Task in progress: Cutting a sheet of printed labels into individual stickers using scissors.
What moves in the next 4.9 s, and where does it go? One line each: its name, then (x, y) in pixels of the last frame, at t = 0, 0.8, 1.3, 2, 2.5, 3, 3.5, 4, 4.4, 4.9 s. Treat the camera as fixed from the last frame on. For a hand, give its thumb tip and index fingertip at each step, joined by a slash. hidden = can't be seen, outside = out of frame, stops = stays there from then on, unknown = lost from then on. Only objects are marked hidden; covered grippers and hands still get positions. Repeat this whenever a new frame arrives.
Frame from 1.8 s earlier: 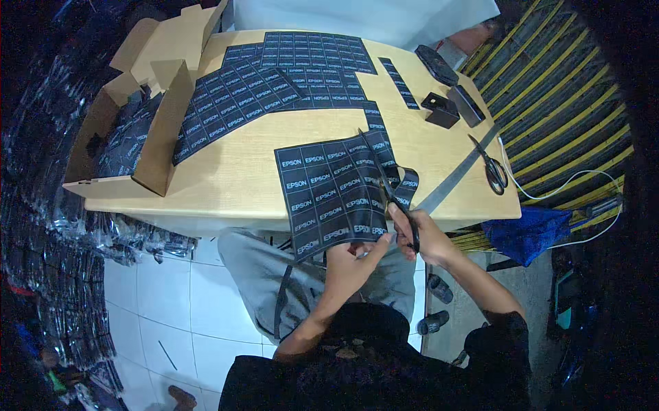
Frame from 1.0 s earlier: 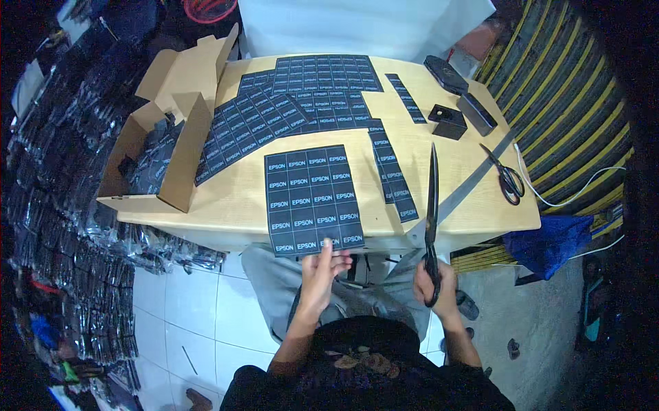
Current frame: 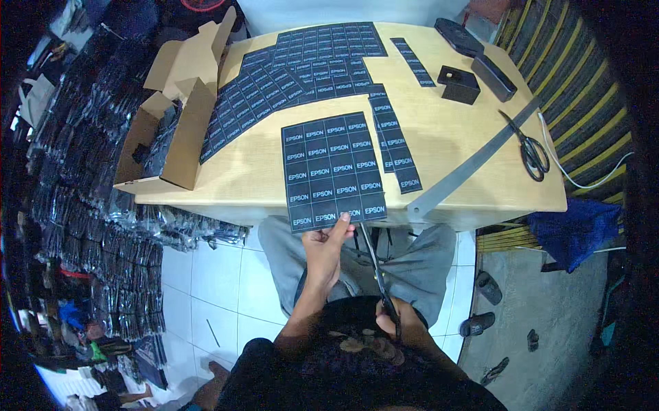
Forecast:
large black scissors: (379, 279) (374, 261) (374, 257) (374, 253) (375, 252) (373, 248) (374, 241) (373, 235) (375, 228) (377, 223)
black EPSON label sheet: (333, 172) (334, 170) (337, 171) (335, 169) (337, 171) (340, 172) (341, 175) (339, 178) (343, 178) (342, 183)
left hand: (346, 217)/(345, 216) (359, 211)/(357, 211) (361, 213)/(356, 211) (361, 211)/(358, 209) (362, 213)/(359, 210) (363, 216)/(361, 214) (364, 223)/(358, 220) (364, 226)/(358, 221) (366, 231)/(361, 226) (368, 240)/(362, 229)
right hand: (377, 317)/(381, 317) (364, 296)/(370, 299) (366, 290)/(368, 295) (366, 286)/(370, 299) (364, 286)/(369, 295) (361, 278)/(366, 288) (361, 272)/(367, 283) (358, 267)/(363, 277) (361, 260)/(364, 277) (367, 249)/(369, 271)

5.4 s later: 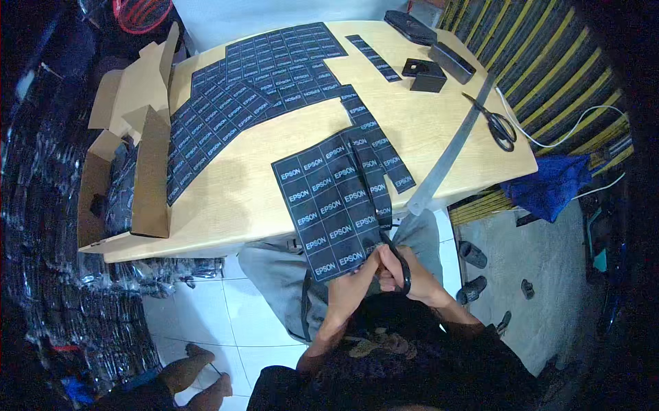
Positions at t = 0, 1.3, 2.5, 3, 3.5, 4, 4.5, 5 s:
large black scissors: (377, 221) (378, 211) (374, 196) (375, 194) (374, 192) (376, 185) (410, 187) (425, 205)
black EPSON label sheet: (331, 201) (330, 210) (328, 201) (327, 200) (325, 202) (316, 194) stops
EPSON label strip: hidden (372, 172) (371, 160) (370, 158) (371, 158) (381, 158) stops
left hand: (376, 250)/(370, 241) (382, 256)/(372, 240) (378, 243)/(372, 239) (377, 245)/(370, 241) (376, 244)/(371, 241) (368, 235)/(360, 227) (329, 234)/(331, 231) (327, 237)/(325, 235)
right hand: (381, 246)/(384, 271) (380, 239)/(390, 262) (378, 211)/(394, 243) (378, 208)/(390, 243) (377, 209)/(389, 244) (382, 202)/(401, 229) (403, 227)/(416, 233) (415, 248)/(428, 250)

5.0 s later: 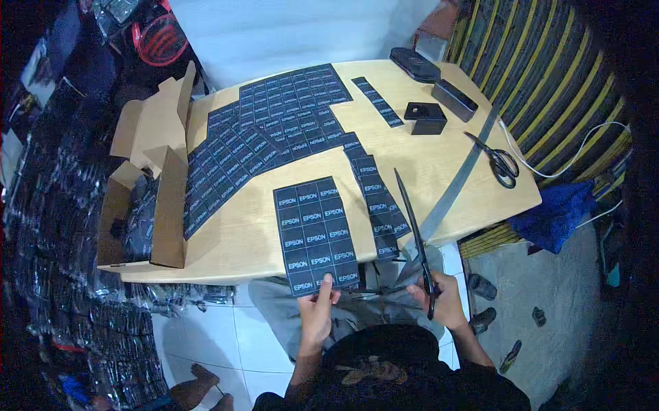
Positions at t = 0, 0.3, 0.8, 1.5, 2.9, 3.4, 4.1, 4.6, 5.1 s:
large black scissors: (420, 249) (417, 255) (403, 309) (380, 307) (374, 301) (371, 300) (373, 298) (374, 294) (374, 290)
black EPSON label sheet: (315, 236) (318, 237) (318, 238) (332, 239) (335, 238) (334, 236) (339, 238) (343, 241) (345, 245)
left hand: (327, 277)/(326, 275) (335, 279)/(334, 275) (335, 277)/(333, 276) (356, 280)/(349, 275) (360, 279)/(354, 274) (360, 278)/(354, 273) (364, 280)/(359, 276) (367, 286)/(361, 281) (370, 293)/(365, 286)
right hand: (409, 289)/(422, 291) (408, 298)/(418, 301) (407, 352)/(409, 339) (386, 344)/(387, 339) (378, 343)/(384, 338) (374, 338)/(377, 338) (371, 329)/(373, 331) stops

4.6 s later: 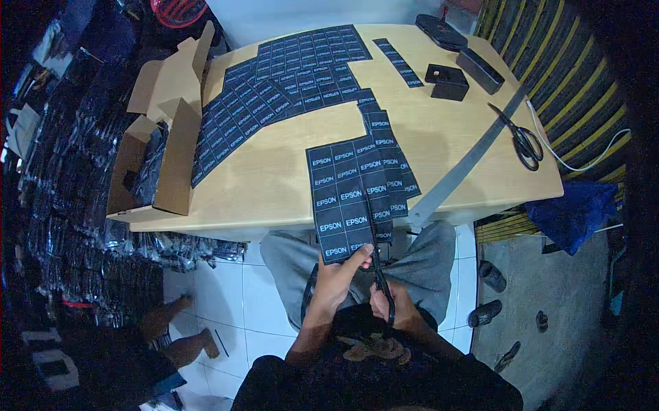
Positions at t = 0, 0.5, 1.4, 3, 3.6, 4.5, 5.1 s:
large black scissors: (377, 260) (377, 256) (379, 248) (383, 247) (385, 231) (365, 220) (357, 208)
black EPSON label sheet: (348, 198) (350, 202) (354, 207) (355, 216) (360, 206) (334, 201) (322, 194)
EPSON label strip: hidden hidden (382, 182) (384, 190) (391, 189) (368, 172) (358, 160)
left hand: (368, 249)/(363, 243) (371, 257)/(366, 249) (375, 262)/(372, 256) (376, 277)/(374, 270) (339, 191)/(316, 155) (334, 167)/(330, 170) (321, 155)/(307, 161)
right hand: (369, 296)/(372, 298) (369, 292)/(373, 296) (367, 283)/(364, 285) (373, 279)/(373, 282) (380, 269)/(383, 279) (364, 267)/(354, 251) (358, 256)/(347, 244)

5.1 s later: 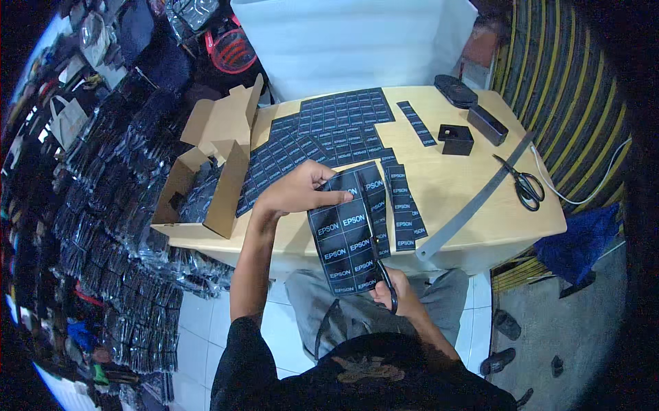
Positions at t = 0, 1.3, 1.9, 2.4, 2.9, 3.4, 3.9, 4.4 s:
large black scissors: (375, 247) (359, 215) (349, 188) (364, 166) (417, 174) (399, 206) (401, 302) (388, 319)
black EPSON label sheet: (347, 229) (325, 200) (320, 179) (323, 191) (332, 201) (334, 216) (336, 216) (340, 223)
EPSON label strip: (377, 206) (356, 161) (348, 156) (351, 178) stops
left hand: (349, 199)/(338, 203) (330, 165)/(315, 172) (323, 139)/(313, 144) (316, 163)/(307, 147) (346, 200)/(332, 169) (346, 232)/(331, 193) (333, 258)/(336, 273) (343, 262)/(348, 265)
right hand: (372, 285)/(365, 277) (355, 250)/(356, 256) (346, 211)/(348, 229) (353, 188)/(358, 210) (384, 180)/(382, 196) (380, 236)/(383, 245) (391, 336)/(396, 332) (385, 351)/(394, 347)

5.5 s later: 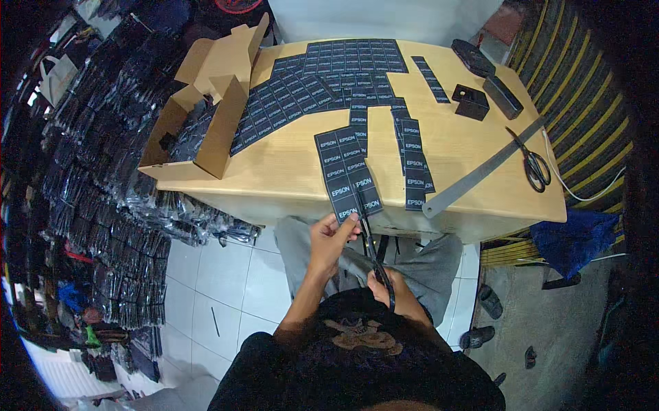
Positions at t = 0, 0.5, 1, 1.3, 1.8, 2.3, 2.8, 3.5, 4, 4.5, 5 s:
black EPSON label sheet: (348, 174) (346, 175) (344, 175) (346, 174) (348, 177) (348, 178) (353, 180) (356, 183) (357, 181) (360, 185) (362, 188)
left hand: (353, 217)/(356, 218) (354, 217)/(356, 217) (355, 216)/(357, 218) (356, 216)/(358, 219) (357, 219)/(359, 220) (355, 212)/(357, 210) (358, 214)/(361, 214) (360, 211)/(362, 210) (360, 206)/(362, 203) (361, 208)/(363, 207) (364, 212)/(367, 209)

